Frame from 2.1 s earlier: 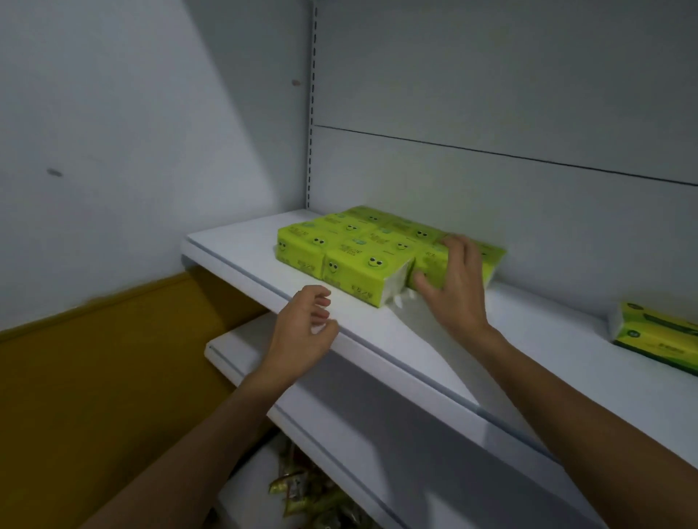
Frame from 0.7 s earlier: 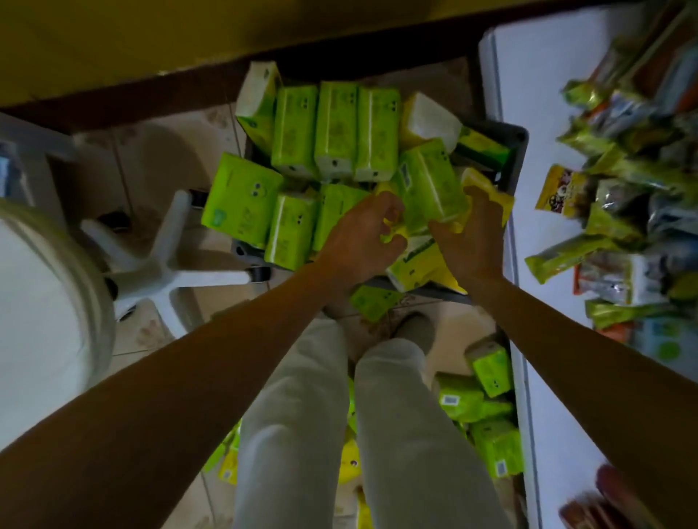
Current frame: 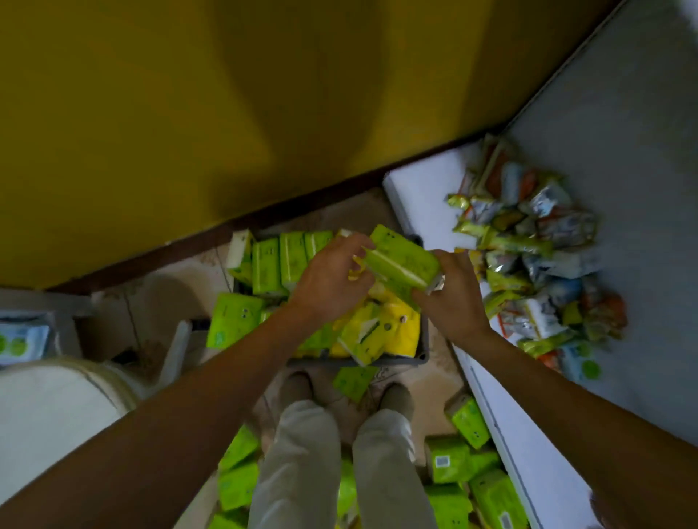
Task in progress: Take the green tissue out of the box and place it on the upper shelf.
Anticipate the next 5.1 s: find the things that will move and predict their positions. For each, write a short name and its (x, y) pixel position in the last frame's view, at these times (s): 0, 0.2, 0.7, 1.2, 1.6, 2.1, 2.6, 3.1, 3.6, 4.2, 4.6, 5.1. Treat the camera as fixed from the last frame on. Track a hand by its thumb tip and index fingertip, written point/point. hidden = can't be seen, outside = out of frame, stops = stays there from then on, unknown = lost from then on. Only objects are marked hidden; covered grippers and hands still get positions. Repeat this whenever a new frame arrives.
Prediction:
green tissue pack: (401, 263) (520, 106) hidden hidden hidden hidden hidden hidden hidden hidden hidden hidden
left hand: (370, 276)/(373, 250) (426, 145)/(436, 81) unknown
right hand: (414, 290)/(423, 257) (509, 187)/(537, 117) unknown

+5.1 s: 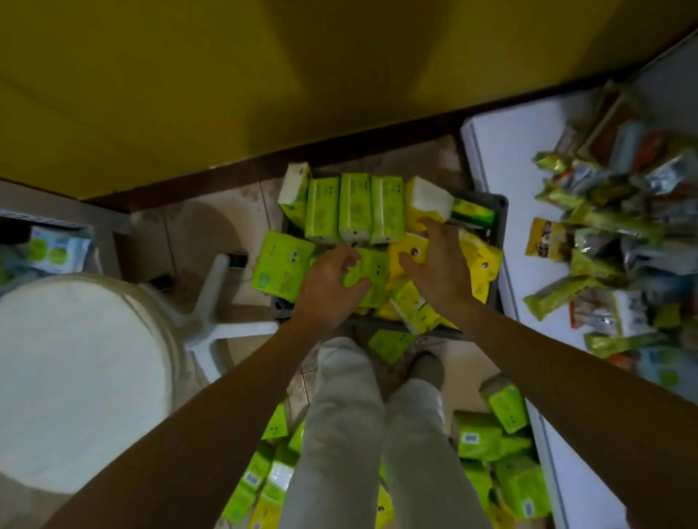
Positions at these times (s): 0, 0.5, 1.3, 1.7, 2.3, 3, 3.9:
left hand: (365, 279)/(357, 260) (371, 262)/(363, 247) outside unknown
right hand: (399, 252)/(422, 219) (371, 233)/(394, 200) unknown

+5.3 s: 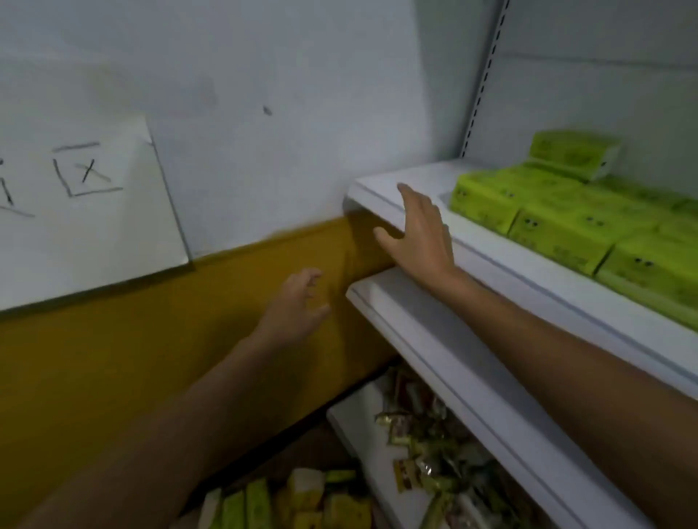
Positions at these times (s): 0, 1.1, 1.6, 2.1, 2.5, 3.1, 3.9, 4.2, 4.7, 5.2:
green tissue pack: (257, 505) (248, 520) (256, 516) (306, 417) (345, 294) (531, 131) (555, 160) (550, 160) (556, 158) (548, 152)
left hand: (328, 302)/(321, 271) outside outside (304, 432)/(288, 394) (342, 304)/(324, 258) (478, 162)/(443, 111) (479, 231)/(474, 204) (478, 229)/(471, 203) (465, 234)/(463, 210) (451, 237)/(451, 213)
right hand: (377, 225)/(403, 182) outside/(255, 504) outside/(264, 500) (338, 444)/(314, 407) (379, 324)/(393, 264) (527, 171)/(564, 111) (555, 174)/(583, 149) (547, 174)/(580, 152) (573, 172)/(590, 166) (554, 165)/(565, 135)

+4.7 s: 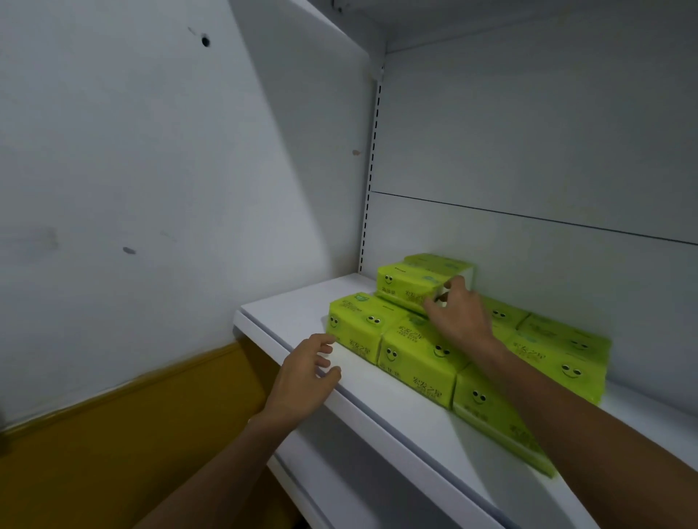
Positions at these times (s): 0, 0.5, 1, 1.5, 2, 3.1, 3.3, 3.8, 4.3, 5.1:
green tissue pack: outside outside outside outside outside outside outside outside outside (216, 346)
left hand: (337, 365)/(335, 338) (320, 372)/(319, 344) outside/(146, 509) outside outside outside outside outside outside (173, 393)/(154, 336)
right hand: (427, 297)/(441, 291) (404, 295)/(411, 268) (194, 463)/(208, 426) outside outside outside outside outside outside (222, 400)/(269, 314)

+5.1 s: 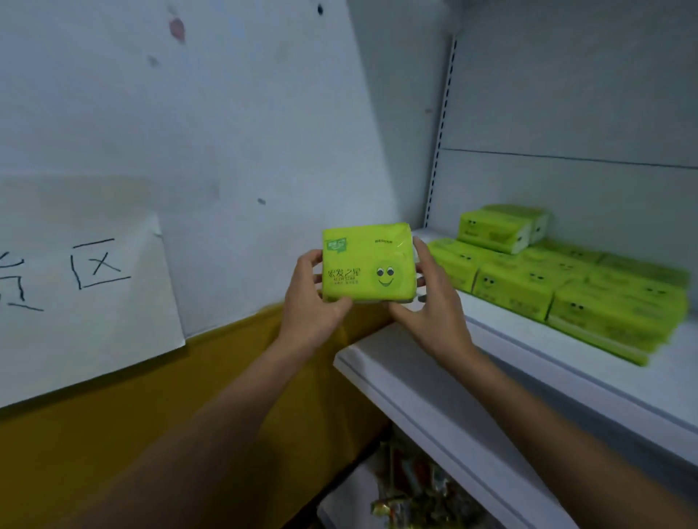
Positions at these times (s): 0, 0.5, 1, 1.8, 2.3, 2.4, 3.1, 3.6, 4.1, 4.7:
green tissue pack: (369, 263) (465, 205) (476, 228) (456, 232) (456, 232) hidden hidden hidden hidden hidden
left hand: (344, 295)/(330, 252) (450, 221)/(428, 186) (442, 250)/(423, 233) (432, 272)/(419, 257) (309, 344)/(295, 330) (269, 383)/(254, 369) outside outside outside outside
right hand: (380, 301)/(412, 236) (468, 242)/(491, 186) (478, 244)/(503, 216) (462, 221)/(485, 207) (329, 298)/(338, 268) (299, 335)/(306, 306) outside outside outside outside/(252, 506)

